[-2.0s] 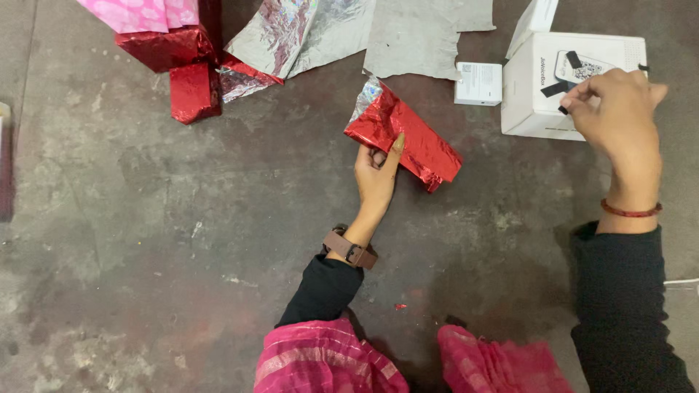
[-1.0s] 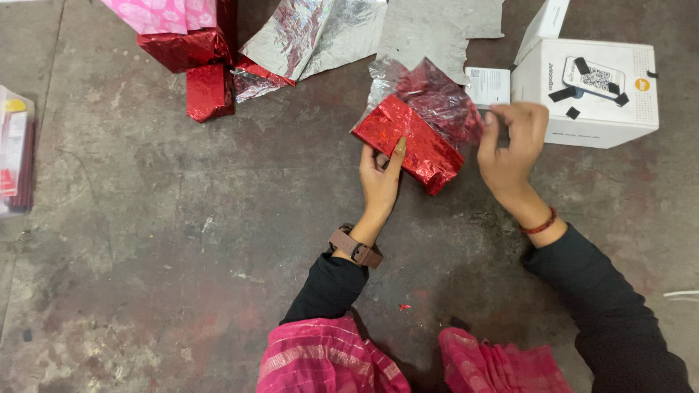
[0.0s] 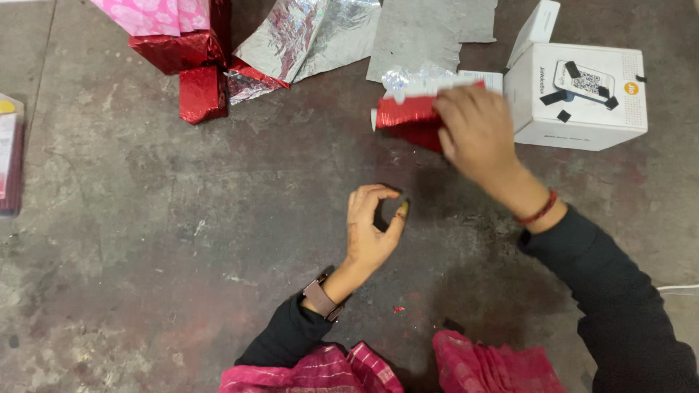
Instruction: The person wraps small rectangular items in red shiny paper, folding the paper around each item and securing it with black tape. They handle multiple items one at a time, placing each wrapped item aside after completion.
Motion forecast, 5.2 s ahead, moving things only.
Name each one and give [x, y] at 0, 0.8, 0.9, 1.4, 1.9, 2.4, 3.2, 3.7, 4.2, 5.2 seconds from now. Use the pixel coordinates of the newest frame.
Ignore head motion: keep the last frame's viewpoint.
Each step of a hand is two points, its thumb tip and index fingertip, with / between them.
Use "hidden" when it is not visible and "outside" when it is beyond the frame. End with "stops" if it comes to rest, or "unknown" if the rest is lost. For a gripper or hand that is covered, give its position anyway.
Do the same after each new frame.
red shiny wrapping paper: [424, 114] [407, 154] [407, 155] [407, 155] [410, 154] [410, 154] [401, 159] [403, 162] stops
small white rectangular box: hidden [406, 179] [407, 179] [407, 185] [405, 187] [407, 189] [408, 194] [410, 200] stops
left hand: [400, 209]/[392, 196] [396, 177]/[400, 160] [396, 179]/[406, 165] [398, 186]/[405, 175] [396, 175]/[399, 166] [411, 212]/[409, 179] [425, 215]/[407, 187] [420, 236]/[418, 188] [420, 230]/[414, 193] [419, 221]/[418, 201]
right hand: [445, 126]/[440, 106] [413, 219]/[412, 192] [413, 215]/[413, 186] [416, 196]/[417, 175] [416, 196]/[417, 179] [416, 198]/[417, 179] [436, 178]/[431, 165] [438, 201]/[433, 189] [444, 197]/[444, 192] [442, 203]/[444, 198]

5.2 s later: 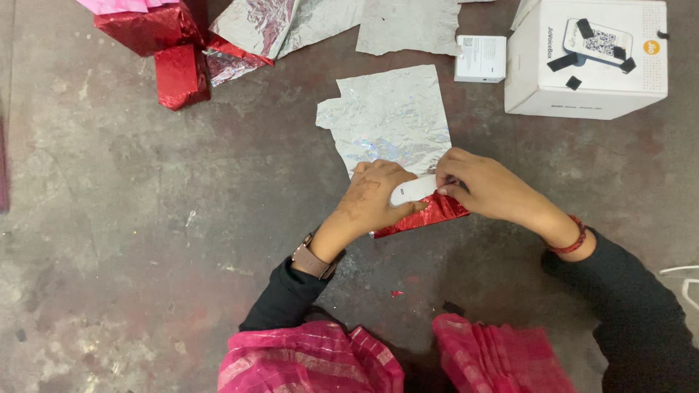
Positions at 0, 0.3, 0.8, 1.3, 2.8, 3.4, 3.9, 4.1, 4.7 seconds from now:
red shiny wrapping paper: [398, 151] [397, 151] [398, 150] [395, 148] [406, 185] [403, 204] [395, 166] [399, 157] [401, 163]
small white rectangular box: [408, 191] [408, 191] [418, 188] [422, 187] [429, 185] hidden hidden hidden hidden
left hand: [417, 210]/[416, 187] [417, 206]/[418, 189] [420, 203]/[423, 174] [426, 208]/[422, 178] [419, 205]/[418, 178] [444, 231]/[422, 220] [422, 187]/[420, 178] [402, 186]/[403, 166] [409, 189]/[397, 161]
right hand: [442, 190]/[444, 184] [443, 193]/[445, 180] [445, 191]/[447, 178] [444, 192]/[445, 180] [447, 179]/[443, 157] [462, 197]/[451, 182] [443, 172]/[443, 162] [436, 193]/[432, 181] [430, 207]/[426, 202]

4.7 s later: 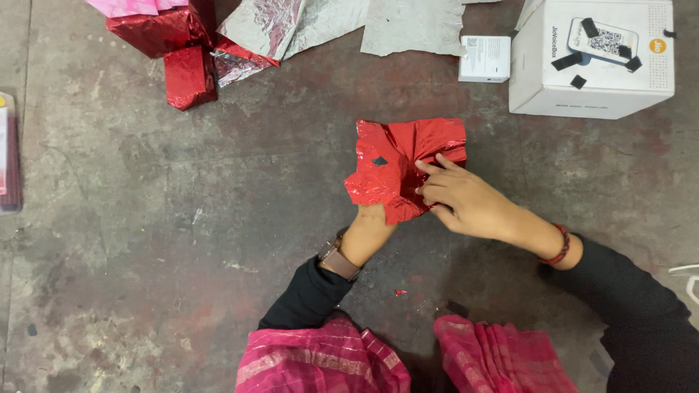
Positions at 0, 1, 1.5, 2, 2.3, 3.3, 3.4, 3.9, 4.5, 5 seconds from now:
left hand: [414, 190]/[403, 162] [397, 173]/[398, 153] [393, 171]/[399, 162] [396, 182]/[398, 159] [352, 128]/[350, 117] [349, 129]/[343, 116] [333, 134]/[322, 117] [405, 176]/[413, 158] stops
right hand: [435, 207]/[431, 203] [436, 212]/[431, 207] [438, 209]/[433, 204] [439, 207]/[429, 197] [437, 210]/[429, 203] [433, 206]/[425, 201] [434, 206]/[424, 200] [428, 218]/[427, 203] [448, 145]/[461, 113] [433, 170]/[416, 110]

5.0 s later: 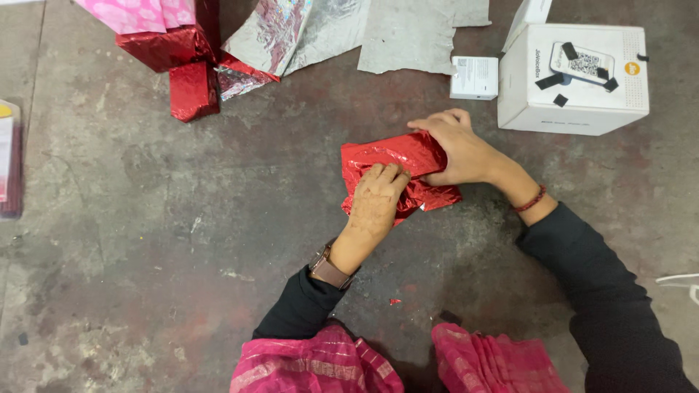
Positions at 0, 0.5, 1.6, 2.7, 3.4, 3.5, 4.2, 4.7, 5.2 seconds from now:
red shiny wrapping paper: [398, 168] [416, 131] [427, 177] [418, 171] [413, 153] [412, 152] [407, 158] [395, 151] [390, 150]
left hand: [398, 188]/[407, 171] [371, 160]/[334, 128] [389, 193]/[398, 154] [413, 206]/[427, 146] [426, 172]/[433, 155] [427, 176]/[434, 156] [411, 183]/[424, 157] [403, 172]/[407, 147] [405, 168]/[409, 144]
right hand: [426, 182]/[410, 125] [448, 145]/[445, 107] [451, 167]/[427, 161] [443, 154]/[426, 153] [448, 134]/[430, 153] [447, 129]/[427, 147] [443, 129]/[421, 158] [455, 117]/[426, 148] [423, 177]/[414, 146]

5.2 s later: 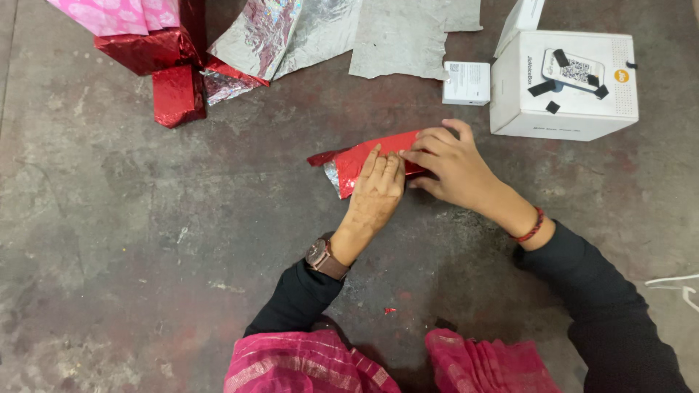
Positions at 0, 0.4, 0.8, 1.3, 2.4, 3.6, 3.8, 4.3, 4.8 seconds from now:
small black tape piece: [553, 107] [553, 107] [553, 107] [553, 107] [553, 107] [452, 138] [407, 159] [402, 167] [403, 170]
left hand: [395, 177]/[399, 153] [395, 180]/[402, 152] [378, 198]/[389, 171] [349, 160]/[326, 138] [386, 189]/[394, 163] [388, 191]/[396, 163] stops
right hand: [412, 186]/[404, 155] [415, 179]/[412, 159] [407, 180]/[406, 159] [405, 179]/[405, 157] [407, 196]/[408, 160] [463, 141]/[460, 139] [411, 162]/[411, 157] [409, 172]/[405, 165] [406, 181]/[408, 177]

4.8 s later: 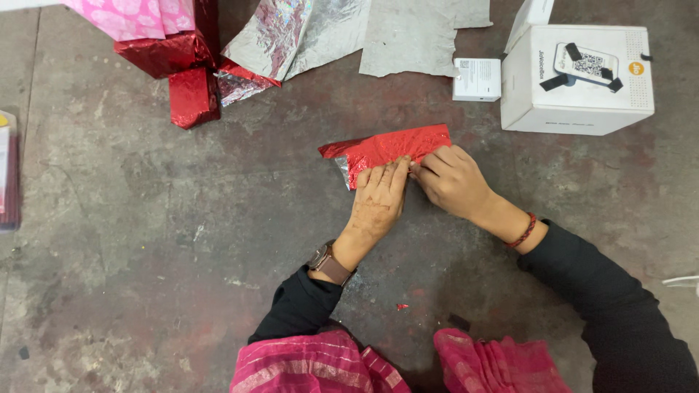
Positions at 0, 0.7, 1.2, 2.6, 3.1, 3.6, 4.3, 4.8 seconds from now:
red shiny wrapping paper: [391, 152] [391, 147] [391, 149] [402, 109] [423, 147] [427, 154] [432, 158] [420, 167]
left hand: [401, 184]/[405, 156] [394, 192]/[407, 158] [393, 192]/[409, 163] [412, 140]/[407, 121] [427, 163]/[420, 134] [421, 161]/[416, 140] [424, 164]/[417, 154] [419, 161]/[412, 147]
right hand: [415, 176]/[417, 171] [413, 176]/[419, 168] [415, 181]/[419, 172] [437, 170]/[476, 110] [444, 161]/[437, 126] [437, 158]/[435, 135] [443, 159]/[456, 153] [431, 175]/[439, 165]

